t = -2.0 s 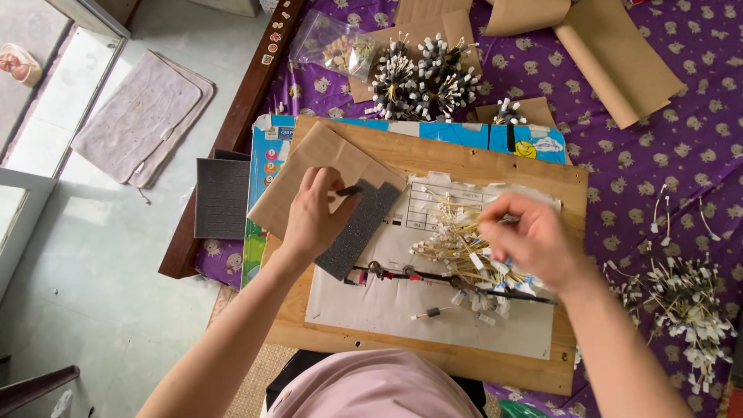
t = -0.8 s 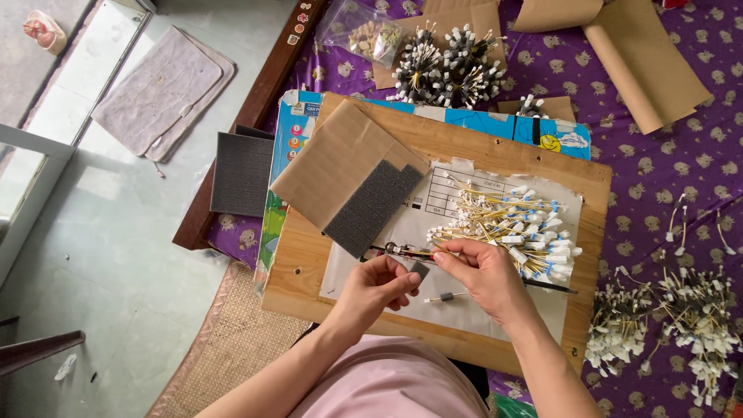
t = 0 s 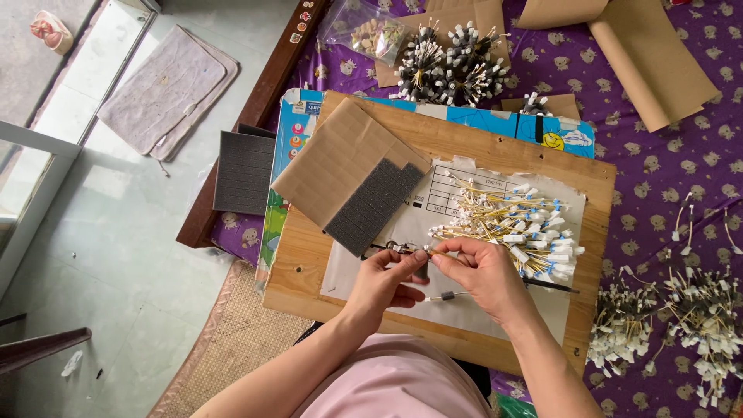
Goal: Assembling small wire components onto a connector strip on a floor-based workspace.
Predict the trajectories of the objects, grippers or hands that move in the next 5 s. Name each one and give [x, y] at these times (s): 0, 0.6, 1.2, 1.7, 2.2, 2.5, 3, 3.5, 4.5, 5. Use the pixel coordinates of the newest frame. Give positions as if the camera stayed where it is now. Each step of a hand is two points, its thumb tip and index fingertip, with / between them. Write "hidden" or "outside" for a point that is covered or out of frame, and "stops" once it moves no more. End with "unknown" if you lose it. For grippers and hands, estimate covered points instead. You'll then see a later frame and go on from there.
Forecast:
small grey foam piece: [420, 267] [436, 268] [426, 268] [424, 277] [415, 281] [401, 287] stops
small grey foam piece: [411, 174] [411, 174] [411, 174] [411, 174] [411, 174] [411, 174] [416, 174] [415, 180] [415, 268] [417, 267]
yellow wire with white connectors: [430, 252] [447, 268] [438, 272] [434, 277] [425, 290] [412, 290] stops
yellow wire with white connectors: hidden [485, 265] [475, 281] [486, 274] [445, 261] [424, 254] [422, 255] [426, 253] stops
left hand: [428, 252]/[416, 267] [416, 249]/[444, 260] [412, 253]/[414, 221] [428, 290]/[415, 226] [426, 290]/[422, 267] [385, 263]/[388, 252] [415, 180]/[417, 153] [413, 188]/[411, 163] [414, 274]/[404, 280] [418, 275]/[407, 283]
right hand: [436, 265]/[432, 253] [451, 264]/[449, 268] [443, 275]/[442, 280] [443, 276]/[441, 281] [470, 263]/[462, 238] [437, 255]/[437, 227] [424, 261]/[420, 224] [433, 260]/[421, 252] stops

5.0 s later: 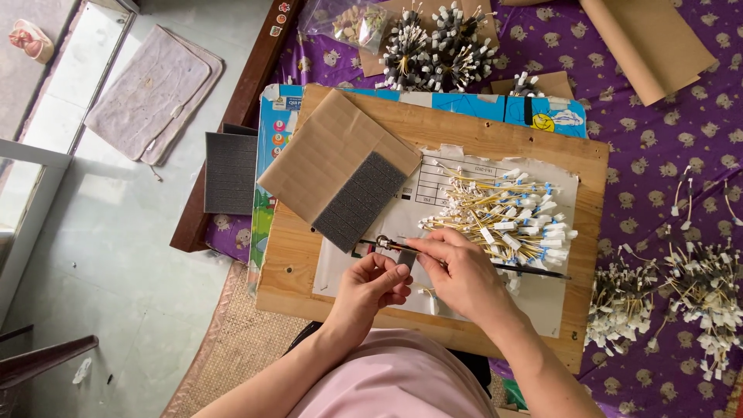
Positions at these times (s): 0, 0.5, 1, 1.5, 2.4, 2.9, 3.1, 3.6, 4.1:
small grey foam piece: [405, 260] [404, 256] [407, 247] [411, 260] [411, 288] stops
yellow wire with white connectors: [414, 248] [415, 251] [415, 263] [420, 263] [418, 290] stops
yellow wire with white connectors: hidden hidden hidden hidden hidden hidden hidden [523, 204] [479, 223]
yellow wire with white connectors: hidden hidden hidden hidden hidden hidden hidden [528, 209] [485, 232]
left hand: [406, 269]/[395, 277] [407, 253]/[390, 267] [374, 244]/[415, 246] [413, 269]/[402, 217] [415, 299]/[418, 252] [414, 289]/[419, 270] [392, 283]/[399, 275] [371, 185]/[373, 161] [376, 178]/[374, 158]
right hand: [418, 256]/[406, 241] [424, 262]/[410, 239] [424, 265]/[422, 269] [429, 273]/[426, 273] [423, 289]/[427, 304] [517, 195]/[508, 175] [514, 190]/[512, 192] [506, 219]/[492, 219] [461, 238]/[458, 239]

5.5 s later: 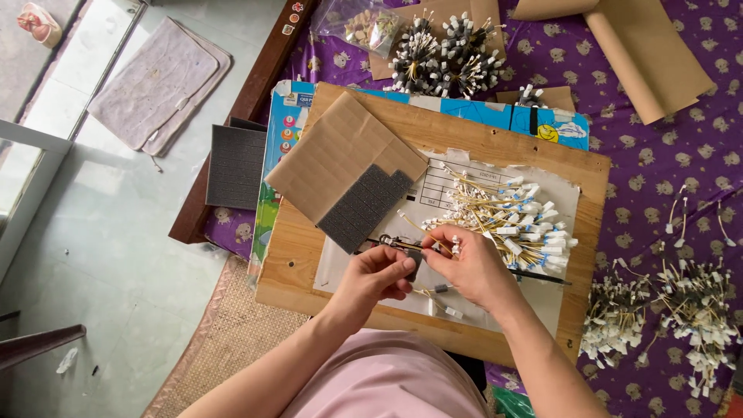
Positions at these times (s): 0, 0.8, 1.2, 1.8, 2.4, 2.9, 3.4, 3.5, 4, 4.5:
small grey foam piece: [413, 264] [418, 250] [423, 263] [415, 262] [408, 273] [413, 286] [394, 286] [394, 286] [394, 286] hidden
small grey foam piece: hidden hidden hidden hidden hidden hidden [380, 177] [380, 184] [392, 242] [411, 258]
yellow wire with white connectors: [420, 248] [428, 248] [431, 260] [426, 263] [418, 274] [422, 283] [409, 291] [409, 291] [409, 291] hidden
yellow wire with white connectors: [432, 237] [460, 239] [466, 243] [451, 244] [444, 250] [418, 248] stops
left hand: [413, 263]/[409, 267] [398, 259]/[424, 272] [427, 273]/[431, 246] [384, 238]/[407, 217] [419, 281]/[421, 254] [398, 286]/[396, 282] [385, 195]/[374, 173] [383, 197]/[374, 171] [388, 247]/[381, 247] [408, 264]/[399, 272]
right hand: [422, 254]/[421, 247] [433, 250]/[434, 243] [434, 260]/[437, 255] [429, 270]/[432, 268] [419, 275]/[424, 278] [425, 259]/[417, 244] [439, 262]/[416, 231] [428, 263]/[419, 218] [430, 261]/[417, 240] [431, 264]/[416, 237]

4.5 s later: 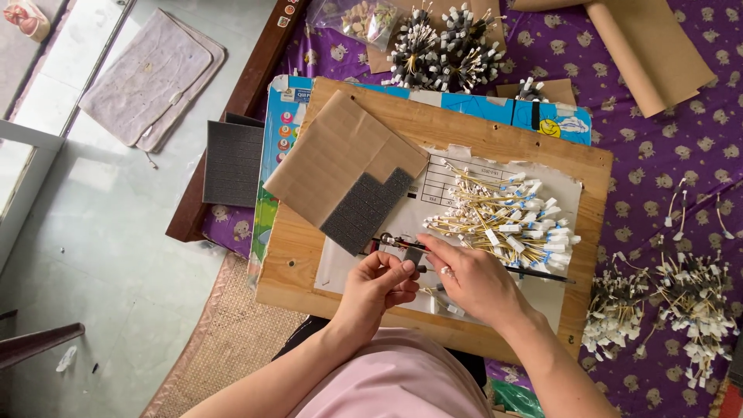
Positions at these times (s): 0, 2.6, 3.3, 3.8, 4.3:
small grey foam piece: [412, 258] hidden [319, 250] [351, 280] [364, 283]
yellow wire with white connectors: [420, 250] hidden [336, 266] [366, 278] [377, 290]
left hand: [409, 264]/[400, 272] [302, 315]/[309, 300] [284, 257]/[337, 261] [349, 287]/[364, 252] [367, 298]/[369, 244]

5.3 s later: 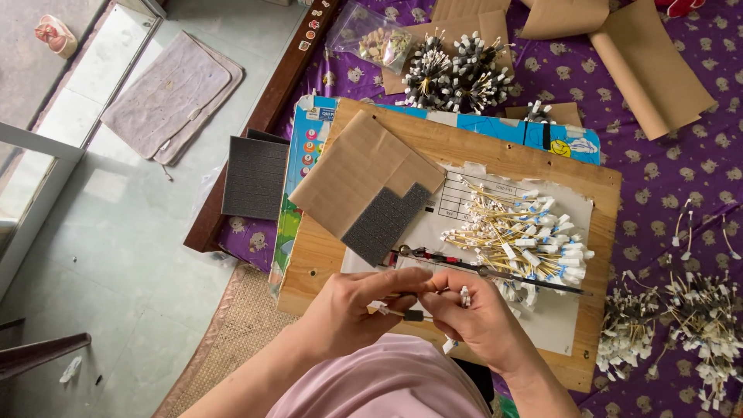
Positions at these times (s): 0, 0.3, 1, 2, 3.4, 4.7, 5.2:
small grey foam piece: hidden hidden hidden [389, 200] [432, 268] [442, 264] [440, 278]
yellow wire with white connectors: hidden hidden hidden [436, 259] [441, 260] [452, 278] [452, 279]
left hand: [397, 304]/[423, 275] [418, 290]/[433, 282] [461, 291]/[461, 290] [393, 209]/[386, 187] [433, 271]/[420, 280] [408, 244]/[446, 264] [446, 288]/[447, 258]
right hand: [420, 295]/[420, 307] [442, 289]/[443, 305] [452, 295]/[439, 274] [440, 266]/[439, 259] [446, 268]/[439, 257] [458, 284]/[459, 288] [457, 282]/[457, 288]

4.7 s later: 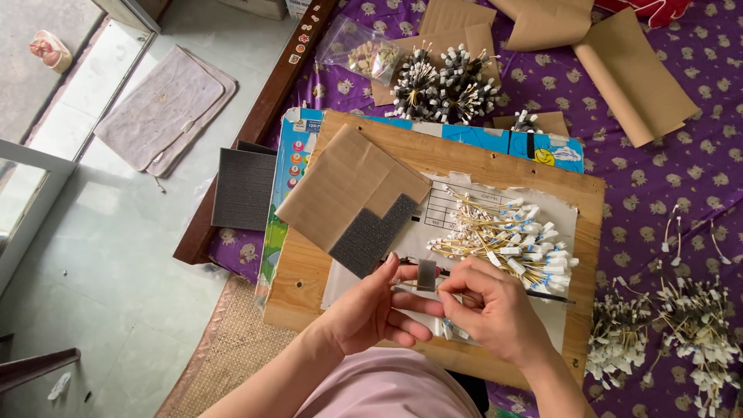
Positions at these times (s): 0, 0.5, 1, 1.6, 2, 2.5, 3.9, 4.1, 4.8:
small grey foam piece: hidden hidden hidden hidden hidden hidden [408, 209] [406, 212] [421, 284]
yellow wire with white connectors: [437, 289] [436, 291] [435, 291] [435, 295] [426, 309] hidden hidden hidden hidden
left hand: [393, 255]/[431, 275] [429, 300]/[432, 269] [408, 283]/[422, 249] [421, 293]/[415, 285] [407, 299]/[408, 291] [444, 304]/[427, 311] [407, 218]/[403, 200] [409, 219]/[404, 199] [418, 293]/[408, 297]
right hand: [442, 295]/[442, 300] [441, 293]/[440, 300] [441, 300]/[440, 307] [472, 255]/[461, 235] [524, 247]/[485, 215] [490, 282]/[446, 218] [426, 281]/[428, 277] [425, 283]/[426, 281] [436, 285]/[426, 276]

